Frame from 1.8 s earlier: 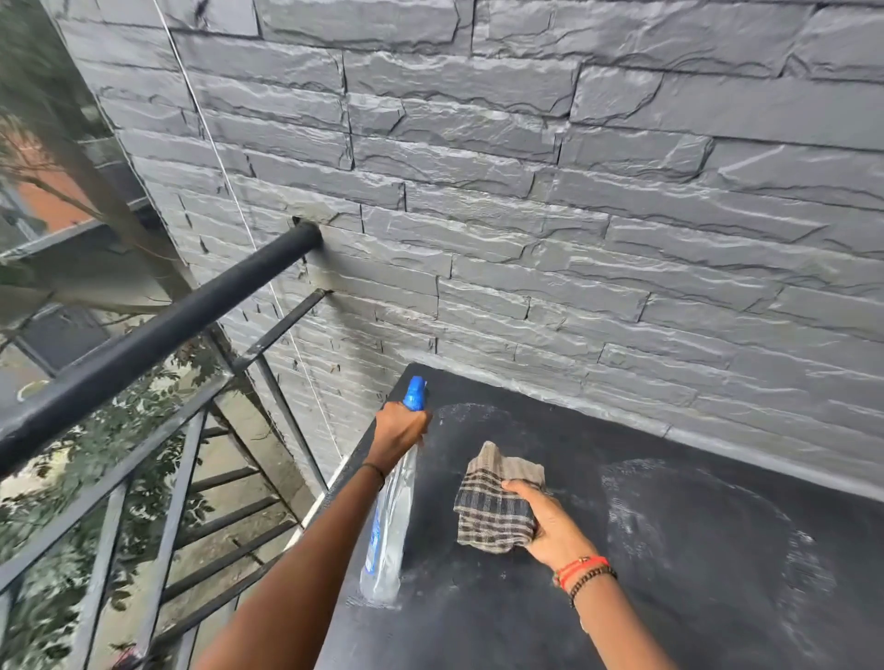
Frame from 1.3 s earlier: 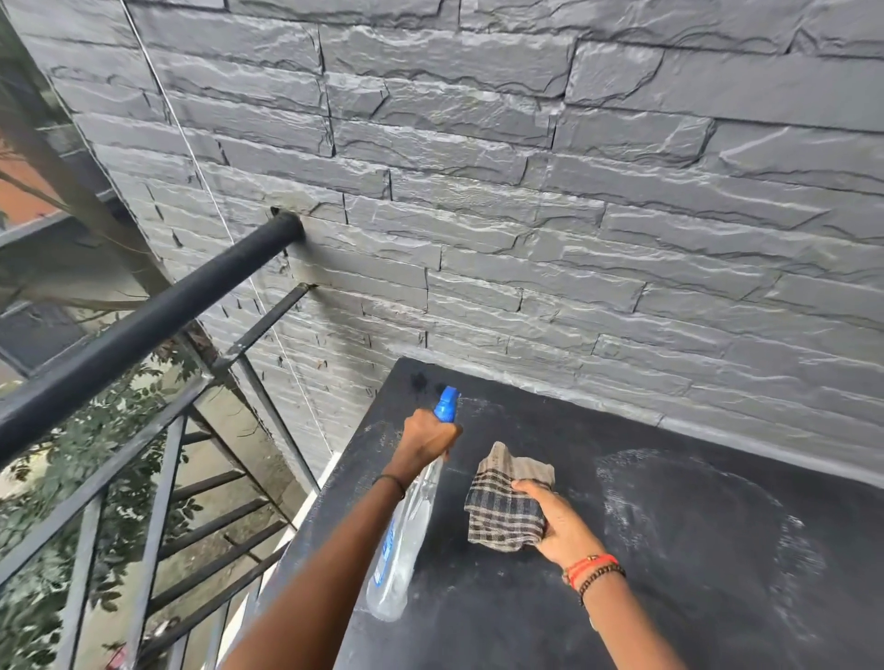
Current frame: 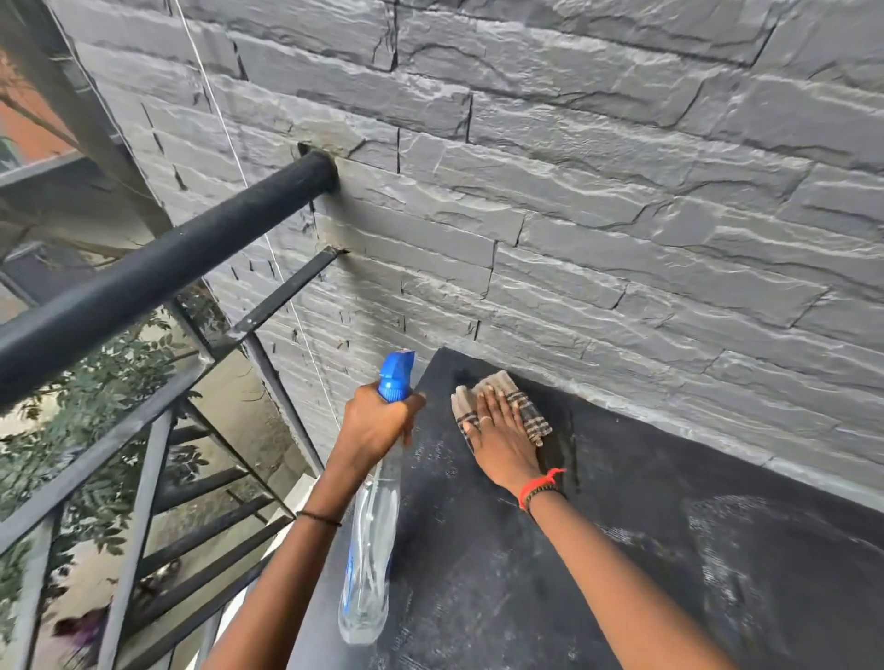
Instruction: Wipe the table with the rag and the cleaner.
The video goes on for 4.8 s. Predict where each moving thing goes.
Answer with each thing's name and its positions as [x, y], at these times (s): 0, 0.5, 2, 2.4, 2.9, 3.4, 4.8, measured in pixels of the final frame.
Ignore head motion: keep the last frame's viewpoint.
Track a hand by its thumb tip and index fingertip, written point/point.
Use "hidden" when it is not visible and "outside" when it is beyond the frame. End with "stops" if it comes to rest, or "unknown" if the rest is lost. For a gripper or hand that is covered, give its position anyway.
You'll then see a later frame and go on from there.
clear spray bottle with blue nozzle: [377, 508] [369, 498] [367, 560] [356, 599] [367, 637] [344, 632] [289, 641]
beige plaid rag: [501, 413] [462, 391] [544, 437] [550, 453] [552, 455] [541, 455] [444, 452]
left hand: [421, 399]/[416, 418] [406, 391]/[399, 403] [418, 446]/[412, 468] [411, 482]/[407, 500] [442, 516]/[432, 535] [413, 500]/[402, 513] [346, 503]/[336, 512]
right hand: [470, 419]/[485, 387] [434, 403]/[438, 372] [517, 440]/[527, 410] [523, 458]/[532, 426] [524, 460]/[532, 426] [511, 461]/[521, 428] [422, 469]/[422, 431]

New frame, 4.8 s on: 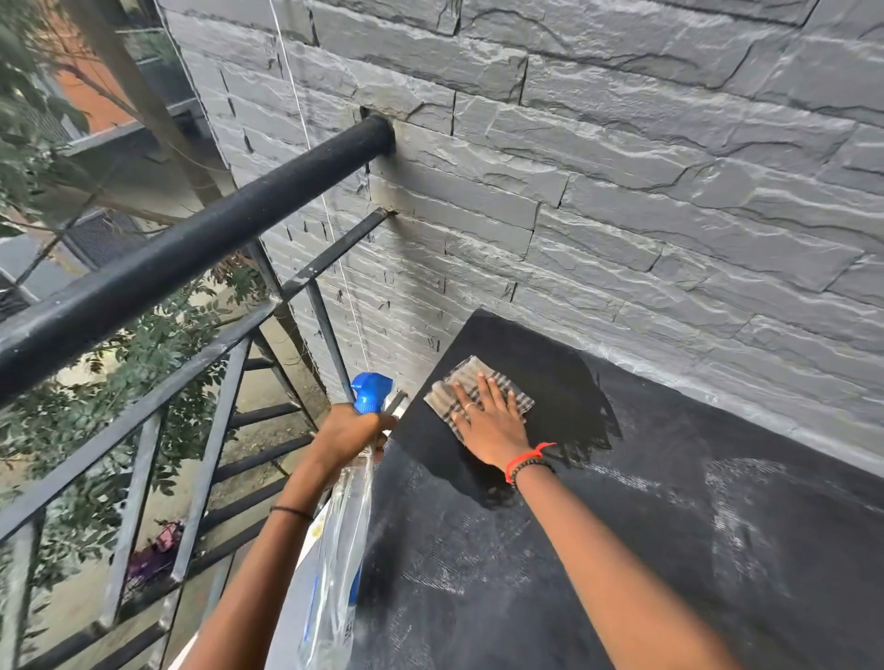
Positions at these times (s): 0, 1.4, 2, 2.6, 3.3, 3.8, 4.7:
clear spray bottle with blue nozzle: [345, 528] [387, 549] [352, 651] outside outside outside outside
beige plaid rag: [478, 398] [528, 464] [549, 483] [550, 484] [448, 514] [415, 473] [427, 541]
left hand: [394, 424]/[385, 432] [434, 443]/[428, 454] [409, 515]/[401, 527] [455, 586]/[443, 611] [371, 557]/[360, 569] [337, 541]/[329, 551] [333, 534]/[324, 547]
right hand: [458, 411]/[459, 379] [510, 480]/[506, 440] [532, 499]/[528, 458] [531, 500]/[526, 457] [431, 543]/[423, 495] [395, 496]/[385, 455] [416, 582]/[397, 525]

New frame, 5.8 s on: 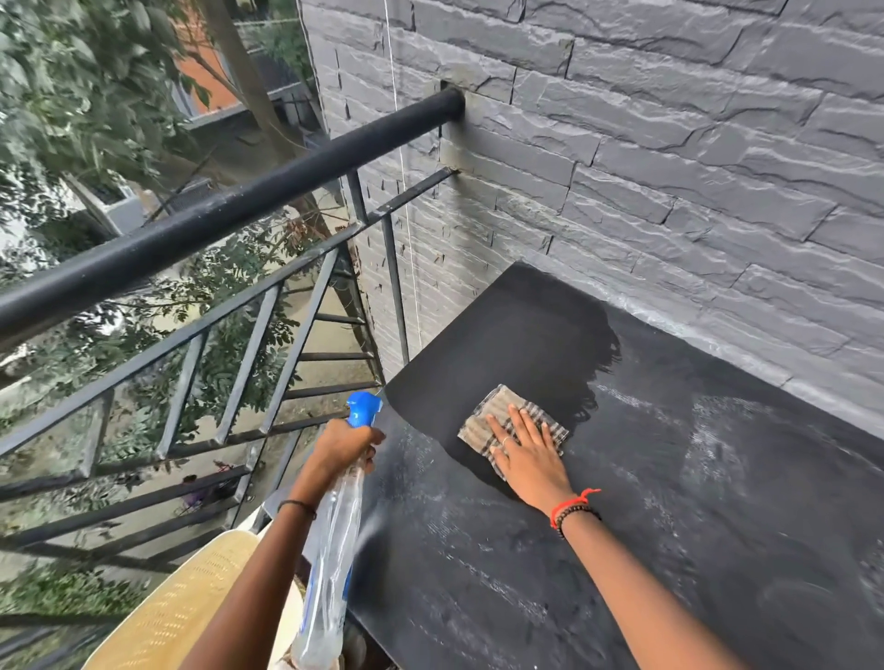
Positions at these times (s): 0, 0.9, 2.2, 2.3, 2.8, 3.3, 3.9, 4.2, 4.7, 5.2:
clear spray bottle with blue nozzle: [338, 536] [337, 590] [249, 559] [248, 563] [243, 578] [232, 639] outside outside [180, 656] [173, 656]
beige plaid rag: [511, 430] [499, 427] [410, 434] [406, 419] [413, 467] [431, 452] [428, 452] [377, 453] [346, 505] [315, 522]
left hand: [376, 443]/[371, 449] [386, 486]/[375, 493] [306, 457]/[296, 465] [303, 461]/[294, 467] [302, 471]/[291, 478] [305, 526]/[285, 539] [297, 577]/[289, 587] [261, 560]/[246, 567] [242, 533]/[232, 538] [241, 529]/[231, 535]
right hand: [500, 446]/[493, 411] [480, 443]/[480, 408] [397, 452]/[392, 418] [390, 434]/[386, 402] [399, 487]/[394, 450] [416, 467]/[410, 431] [413, 469]/[409, 432] [357, 473]/[355, 435] [337, 531]/[323, 491] [302, 557]/[287, 518]

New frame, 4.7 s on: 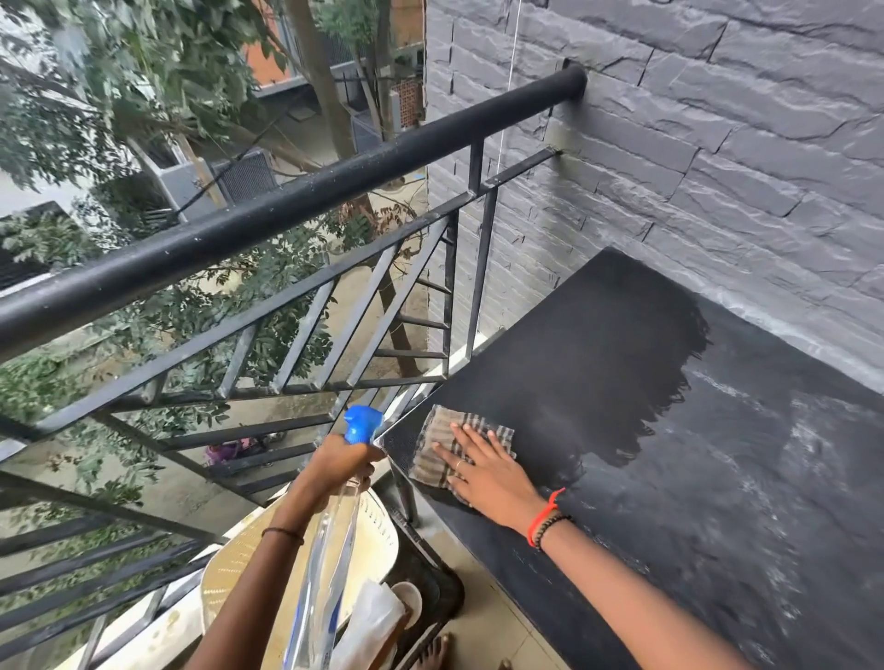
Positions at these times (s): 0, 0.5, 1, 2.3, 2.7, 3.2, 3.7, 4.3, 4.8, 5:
clear spray bottle with blue nozzle: [330, 553] [325, 552] [344, 540] outside [406, 636] [385, 630] [382, 625] [450, 620] [489, 619] [508, 620]
beige plaid rag: [460, 449] [432, 460] [445, 452] [583, 462] [546, 553] [499, 518] [505, 533] [594, 561] [648, 600] [626, 591]
left hand: [377, 458]/[369, 461] [376, 454]/[369, 458] [400, 452]/[391, 460] [526, 576]/[515, 594] [476, 535]/[470, 537] [444, 524]/[441, 522] [439, 515]/[434, 521] [511, 516]/[504, 518] [555, 531]/[550, 533] [576, 535]/[572, 537]
right hand: [452, 471]/[438, 435] [423, 488]/[405, 454] [436, 478]/[423, 445] [570, 475]/[559, 439] [531, 594]/[514, 553] [482, 545]/[467, 505] [495, 554]/[477, 515] [587, 605]/[566, 572] [637, 643]/[615, 595] [608, 640]/[589, 593]

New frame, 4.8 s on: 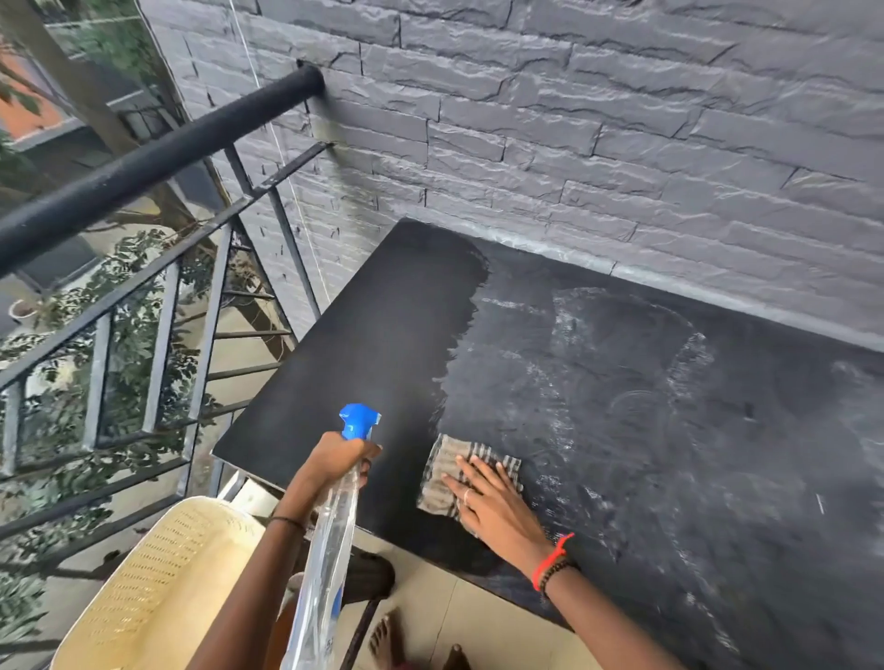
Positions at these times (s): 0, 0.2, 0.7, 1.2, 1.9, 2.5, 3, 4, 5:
clear spray bottle with blue nozzle: [327, 547] [344, 540] [396, 528] [422, 508] [362, 458] [352, 430] [368, 426] [439, 394] [402, 351]
beige plaid rag: [468, 479] [452, 481] [525, 479] [523, 482] [510, 407] [472, 379] [479, 422] [541, 407] [528, 362]
left hand: [374, 455]/[364, 457] [391, 452]/[383, 453] [445, 445]/[439, 451] [474, 425]/[470, 436] [410, 380]/[399, 388] [402, 362]/[393, 370] [419, 362]/[411, 365] [488, 337]/[485, 339] [442, 293]/[434, 299]
right hand: [464, 513]/[447, 488] [443, 522]/[427, 495] [511, 514]/[499, 487] [504, 538]/[503, 493] [495, 424]/[493, 402] [453, 403]/[455, 381] [449, 454]/[455, 425] [507, 445]/[519, 412] [501, 391]/[508, 367]

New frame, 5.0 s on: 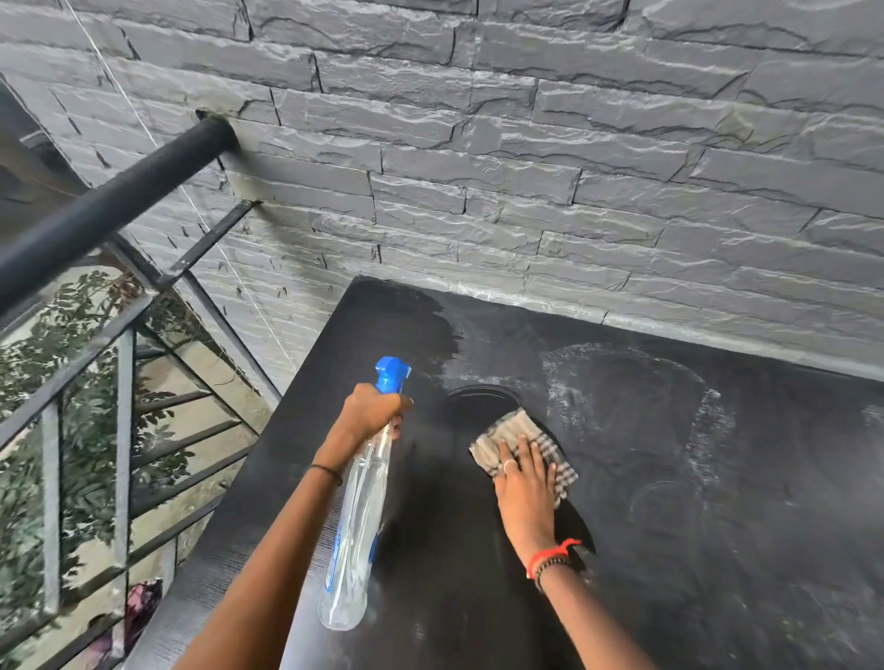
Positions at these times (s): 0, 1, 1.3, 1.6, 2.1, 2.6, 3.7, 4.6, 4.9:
clear spray bottle with blue nozzle: [363, 500] [360, 467] [375, 458] [390, 447] [421, 422] [429, 403] [348, 399] [377, 383] [393, 364]
beige plaid rag: [522, 456] [458, 430] [500, 386] [530, 409] [528, 409] [519, 409] [419, 364] [481, 341] [487, 344]
left hand: [407, 408]/[398, 417] [400, 379]/[395, 390] [415, 376]/[408, 379] [428, 365]/[424, 372] [463, 343]/[460, 352] [468, 325]/[458, 332] [372, 326]/[365, 326] [410, 312]/[403, 320] [425, 299]/[421, 307]
right hand: [494, 497]/[499, 464] [438, 477]/[437, 442] [483, 398]/[483, 375] [508, 429]/[511, 402] [504, 436]/[509, 408] [496, 448]/[498, 418] [404, 382]/[401, 364] [466, 352]/[465, 330] [472, 355]/[473, 332]

